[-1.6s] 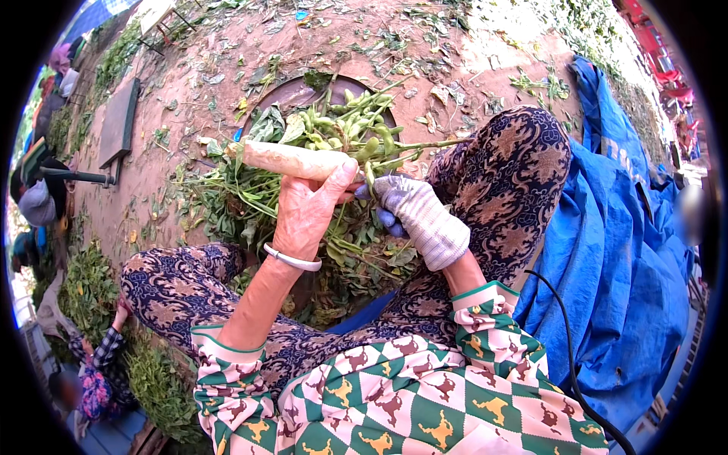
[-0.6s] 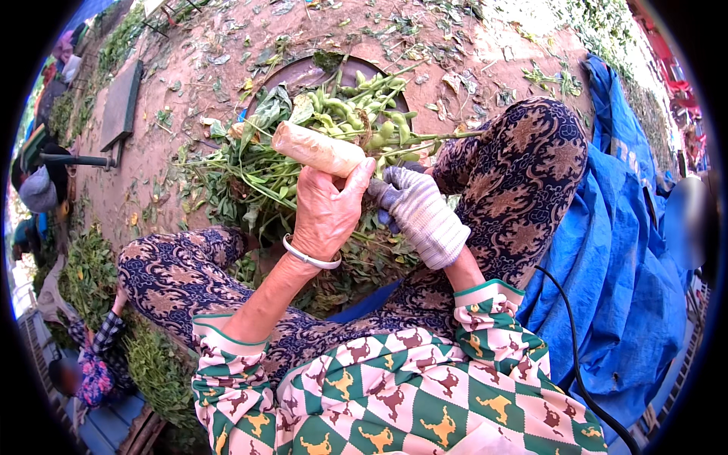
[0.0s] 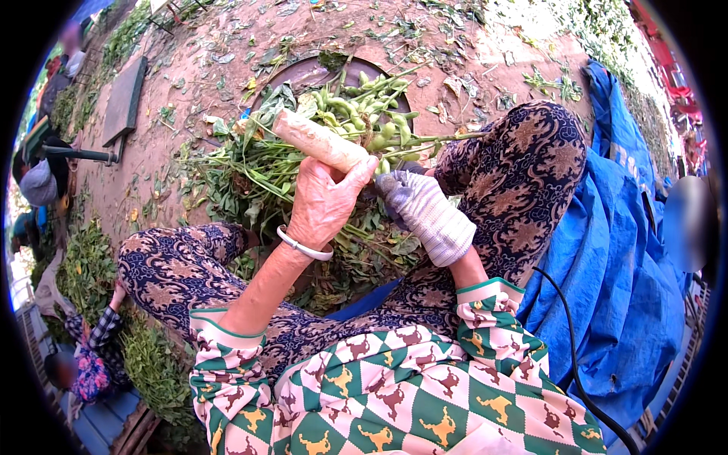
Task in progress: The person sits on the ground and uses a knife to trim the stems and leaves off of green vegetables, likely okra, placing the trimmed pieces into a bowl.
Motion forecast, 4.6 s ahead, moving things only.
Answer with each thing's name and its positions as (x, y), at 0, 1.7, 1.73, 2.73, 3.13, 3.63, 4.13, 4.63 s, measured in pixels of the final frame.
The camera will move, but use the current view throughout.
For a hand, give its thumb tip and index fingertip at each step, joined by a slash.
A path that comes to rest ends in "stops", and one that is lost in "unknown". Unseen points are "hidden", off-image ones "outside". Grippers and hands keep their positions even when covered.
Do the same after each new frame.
pale rolled flatbread: (321, 142) (320, 140) (320, 140) (390, 264) (372, 115) (337, 160) (286, 142) (289, 152)
left hand: (374, 163)/(367, 161) (372, 159)/(374, 157) (371, 157)/(375, 155) (389, 268)/(390, 256) (387, 150)/(381, 141) (367, 173)/(361, 162) (335, 151)/(336, 146) (337, 161)/(336, 157)
right hand: (375, 181)/(380, 193) (393, 183)/(375, 197) (394, 182)/(375, 194) (422, 180)/(408, 162) (397, 198)/(375, 200) (375, 167)/(373, 194) (344, 185)/(365, 189) (341, 189)/(367, 187)

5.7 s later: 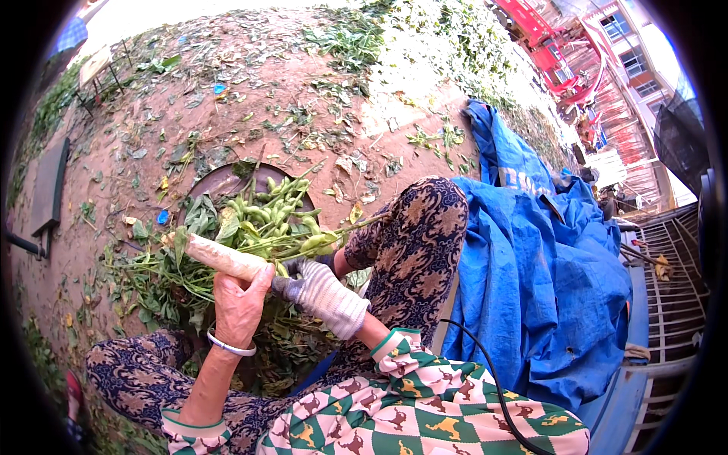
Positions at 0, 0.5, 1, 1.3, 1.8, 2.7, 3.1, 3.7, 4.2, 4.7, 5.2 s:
pale rolled flatbread: (227, 259) (222, 258) (213, 265) (211, 286) (241, 278) (234, 281) (231, 285) (233, 290) (237, 295) (237, 301) (237, 295)
soybean stalk with green pods: (296, 245) (295, 252) (293, 255) (292, 257) (310, 263) (314, 272) (319, 267) (305, 283) (292, 272) (293, 275) (293, 278)
left hand: (269, 267)/(266, 271) (261, 270)/(262, 267) (251, 271)/(254, 267) (254, 284)/(252, 277) (280, 284)/(277, 275) (272, 281)/(269, 275) (266, 282)/(265, 275) (274, 287)/(276, 281) (280, 296)/(278, 290) stops
right hand: (268, 278)/(278, 279) (279, 271)/(280, 281) (280, 281)/(279, 290) (282, 273)/(279, 287) (298, 277)/(303, 293) (453, 280)/(446, 281) (437, 288)/(437, 285) (333, 304)/(340, 325) (305, 303)/(305, 297) (310, 308)/(317, 299) (294, 310)/(305, 303)

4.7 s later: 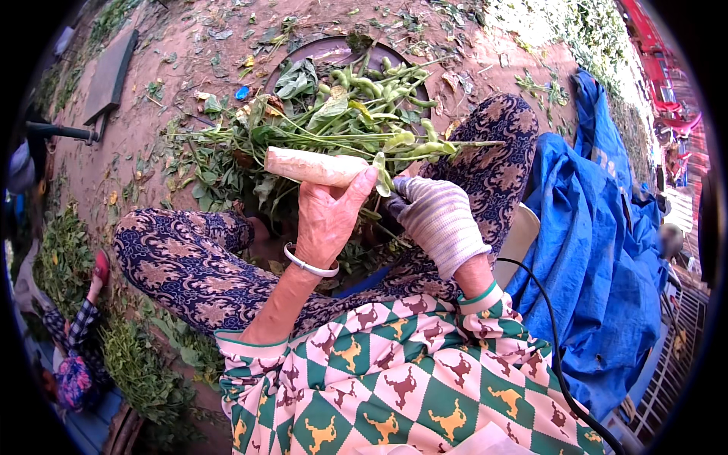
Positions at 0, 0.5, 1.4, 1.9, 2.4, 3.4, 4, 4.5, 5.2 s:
pale rolled flatbread: (316, 167) (318, 162) (326, 168) (327, 168) (241, 160) (324, 162) (344, 161) (335, 157) (337, 146)
soybean stalk with green pods: (392, 150) (391, 152) (391, 156) (399, 159) (393, 155) (400, 148) (402, 153) (397, 152) (400, 137)
left hand: (372, 175)/(368, 168) (373, 175)/(367, 170) (375, 184)/(369, 180) (374, 189)/(372, 188) (295, 155)/(300, 152) (380, 171)/(371, 164) (400, 175)/(399, 165) (383, 166)/(378, 160) (391, 158)/(388, 150)
right hand: (392, 198)/(401, 192) (374, 195)/(386, 193) (383, 196)/(382, 195) (381, 192)/(380, 181) (389, 181)/(383, 171) (454, 169)/(426, 160) (456, 183)/(433, 146) (420, 182)/(416, 168) (402, 161)/(401, 159)

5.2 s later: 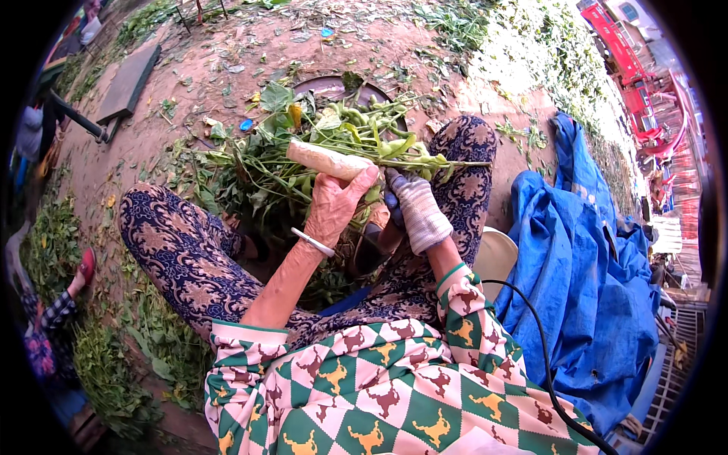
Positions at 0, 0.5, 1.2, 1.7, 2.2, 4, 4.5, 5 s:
pale rolled flatbread: (330, 160) (326, 156) (323, 161) (331, 163) (336, 170) (322, 172) stops
soybean stalk with green pods: (384, 160) (389, 161) (391, 165) (396, 170) (397, 182) (386, 190) stops
left hand: (375, 172)/(373, 168) (371, 172)/(369, 168) (372, 173)/(370, 169) (375, 181)/(370, 177) (373, 187)/(366, 185) (358, 187)/(357, 184) (355, 183)/(355, 183) (353, 182)/(351, 179)
right hand: (386, 185)/(385, 184) (380, 192)/(385, 189) (373, 199)/(383, 190) (375, 194)/(378, 193) (374, 199)/(372, 210) (382, 221)/(373, 221) (380, 213)/(376, 204) (381, 233)/(367, 220)

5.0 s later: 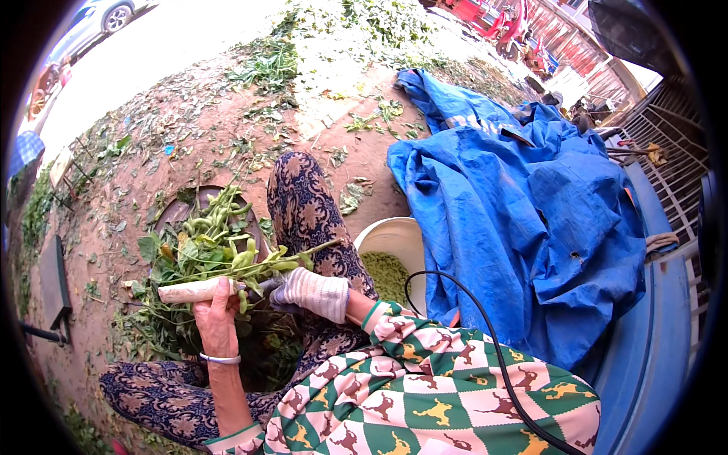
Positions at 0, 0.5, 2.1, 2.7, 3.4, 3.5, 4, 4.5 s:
pale rolled flatbread: (196, 291) (200, 288) (206, 296) (224, 289) (211, 289) (213, 289) (203, 291) (207, 299)
left hand: (220, 281)/(221, 278) (222, 280)/(225, 276) (239, 287)/(236, 284) (248, 287)/(241, 285) (243, 282)/(241, 280) (245, 283)/(242, 281) (238, 283)/(237, 280) (238, 285)/(236, 282)
right hand: (270, 302)/(256, 299) (246, 297)/(249, 304) (254, 302)/(260, 295) (255, 298)/(262, 295) (259, 295)/(265, 294) (259, 294)/(264, 294) (261, 286)/(262, 301) (252, 294)/(264, 297)

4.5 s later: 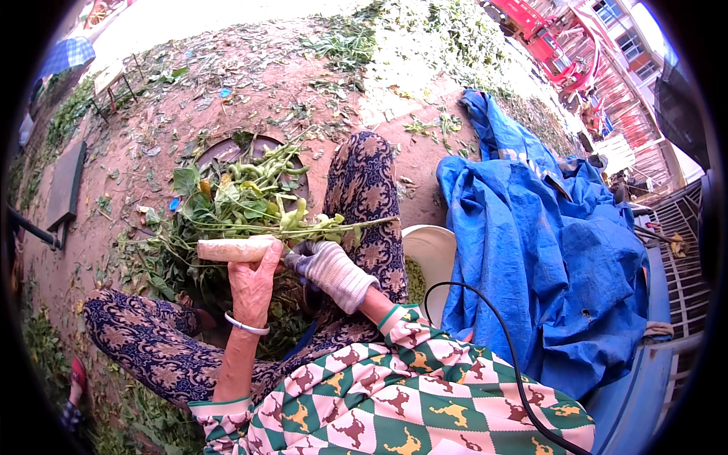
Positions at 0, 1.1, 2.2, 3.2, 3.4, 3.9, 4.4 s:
pale rolled flatbread: (238, 249) (232, 250) (208, 240) (219, 240) (228, 245) (246, 249) (244, 249)
left hand: (276, 246)/(274, 241) (273, 249)/(269, 246) (249, 234)/(250, 227) (263, 241)/(262, 235) (279, 246)/(278, 241) (285, 250)/(292, 242) (293, 248)/(292, 239)
right hand: (284, 259)/(293, 265) (280, 252)/(281, 265) (325, 260)/(319, 256) (306, 260)/(304, 239) (307, 259)/(314, 237) (319, 259)/(313, 255) (311, 262)/(313, 235)

